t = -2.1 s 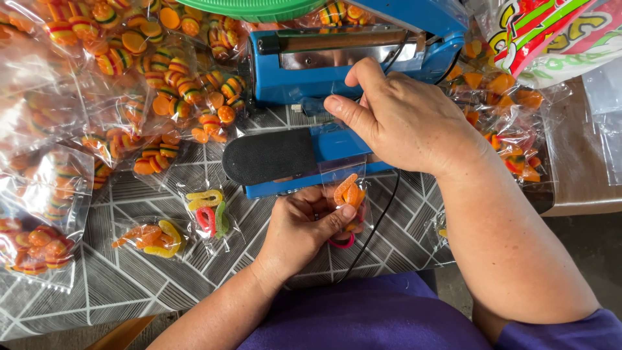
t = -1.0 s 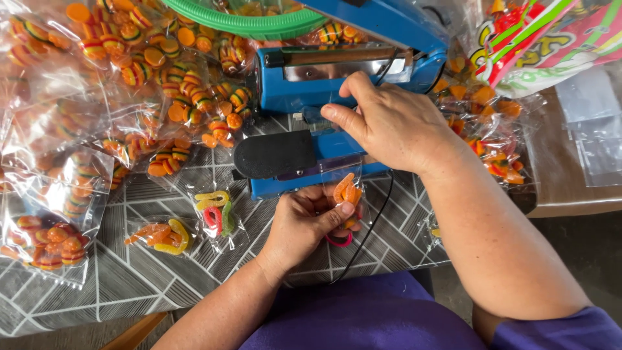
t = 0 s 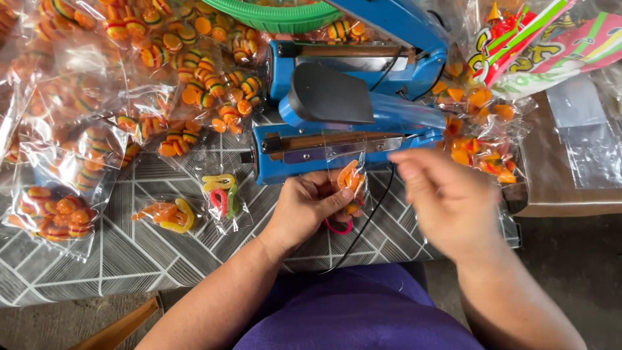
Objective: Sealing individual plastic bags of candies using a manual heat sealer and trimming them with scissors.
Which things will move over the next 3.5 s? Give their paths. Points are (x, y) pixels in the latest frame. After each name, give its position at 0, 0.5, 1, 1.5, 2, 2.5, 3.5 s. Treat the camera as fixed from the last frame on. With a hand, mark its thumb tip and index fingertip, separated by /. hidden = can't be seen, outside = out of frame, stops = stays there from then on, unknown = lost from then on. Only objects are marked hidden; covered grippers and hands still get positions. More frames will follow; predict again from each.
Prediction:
clear bag of orange and multicolored gummies: (351, 185) (343, 183) (354, 188) (360, 184) (360, 183) (363, 179) (349, 218)
left hand: (352, 193)/(359, 180) (351, 194)/(358, 185) (353, 196)/(359, 173) (354, 178)/(352, 143) (353, 177)/(351, 136) (357, 179)/(358, 138) (349, 187)/(357, 187)
right hand: (407, 162)/(399, 152) (351, 186)/(345, 132) (393, 173)/(376, 136) (373, 176)/(358, 169) (365, 167)/(350, 159) (371, 164)/(352, 156) (360, 193)/(370, 160)

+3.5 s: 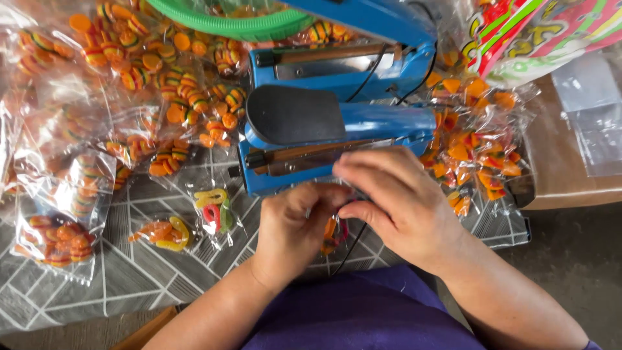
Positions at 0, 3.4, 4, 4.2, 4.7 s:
bunch of orange triangular gummies: hidden (378, 84) (365, 197) (361, 193) (348, 190)
right hand: (338, 209)/(345, 175) (349, 62)/(324, 47) (376, 200)/(359, 186) (369, 198)/(354, 185) (358, 188)/(336, 169)

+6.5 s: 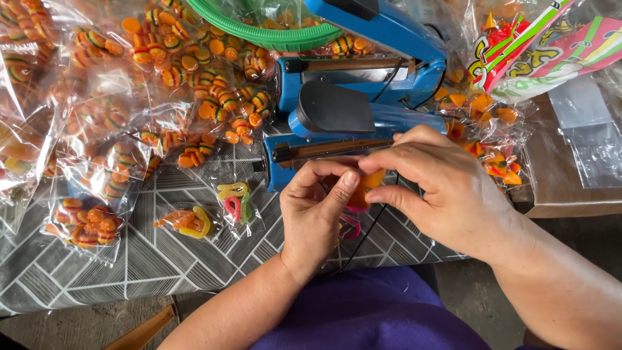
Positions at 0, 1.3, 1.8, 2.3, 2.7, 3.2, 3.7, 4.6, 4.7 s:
blue heat sealer arm with black grip: (368, 115) (368, 115) (368, 115) (368, 115) (368, 115) (368, 115) (368, 115) (329, 141) (327, 141)
clear bag of orange and multicolored gummies: (348, 220) (353, 230) (341, 250) (347, 245) (356, 236) (356, 239) (352, 240) stops
bunch of orange triangular gummies: (363, 188) (372, 199) (354, 190) (335, 179) (337, 170) (341, 173) (346, 171) stops
left hand: (355, 178)/(353, 178) (368, 188)/(358, 188) (366, 210)/(365, 195) (353, 193)/(353, 191) (350, 184)/(352, 195) (352, 189)/(356, 198) (350, 187)/(359, 191) (359, 192)/(362, 189) (365, 201)/(365, 193)
right hand: (368, 193)/(364, 164) (387, 175)/(385, 176) (365, 169)/(368, 165) (326, 216)/(327, 151) (336, 210)/(336, 148) (323, 210)/(331, 140) (404, 177)/(387, 156) (335, 100)/(358, 131) (335, 101)/(364, 133)

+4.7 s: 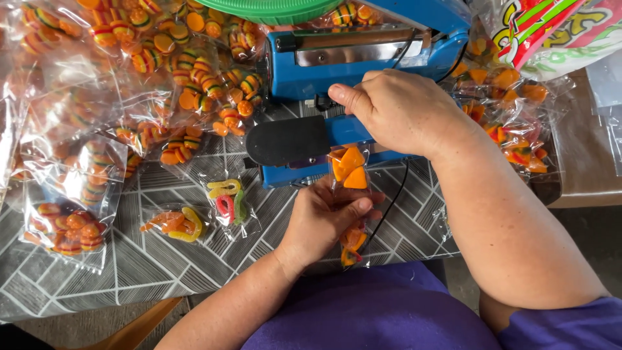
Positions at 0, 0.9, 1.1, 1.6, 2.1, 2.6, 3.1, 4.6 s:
blue heat sealer arm with black grip: (326, 135) (326, 137) (325, 136) (324, 137) (329, 132) (371, 109) stops
clear bag of orange and multicolored gummies: (352, 243) (355, 243) (355, 243) (356, 241) (353, 246) (355, 248) (370, 264) (356, 263)
pink-handled scissors: (348, 200) (348, 200) (348, 200) (348, 200) (348, 200) (348, 200) (354, 200) (434, 210)
left hand: (369, 201)/(370, 191) (374, 204)/(377, 197) (375, 205)/(377, 194) (376, 205)/(378, 197) (374, 209)/(373, 186) (370, 209)/(371, 191) (387, 240)/(380, 212) (362, 234)/(374, 214)
right hand: (334, 88)/(368, 123) (340, 86)/(372, 122) (340, 86)/(374, 122) (342, 87)/(373, 119) (345, 76)/(365, 114) (445, 166)/(449, 161) (390, 213)/(380, 211) (450, 221)/(409, 209)

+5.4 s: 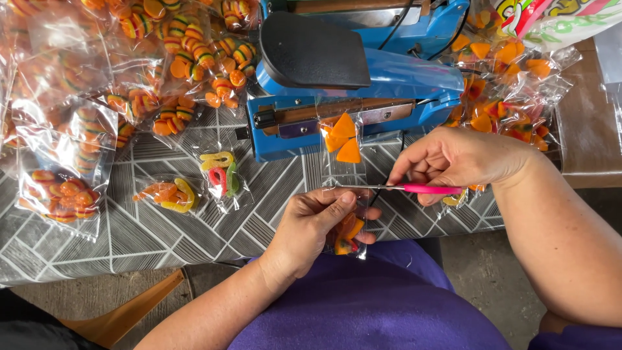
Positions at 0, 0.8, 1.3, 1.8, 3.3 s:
clear bag of orange and multicolored gummies: (347, 231) (347, 228) (347, 228) (324, 236) (309, 162)
pink-handled scissors: (408, 188) (389, 186) (387, 186) (445, 192) (356, 179)
left hand: (353, 196)/(371, 193) (351, 192)/(371, 194) (355, 193)/(374, 195) (334, 203)/(345, 209) (308, 98)/(305, 105)
right hand: (419, 199)/(389, 187) (398, 192)/(369, 183) (395, 192)/(365, 182) (460, 201)/(420, 191) (359, 144)/(342, 147)

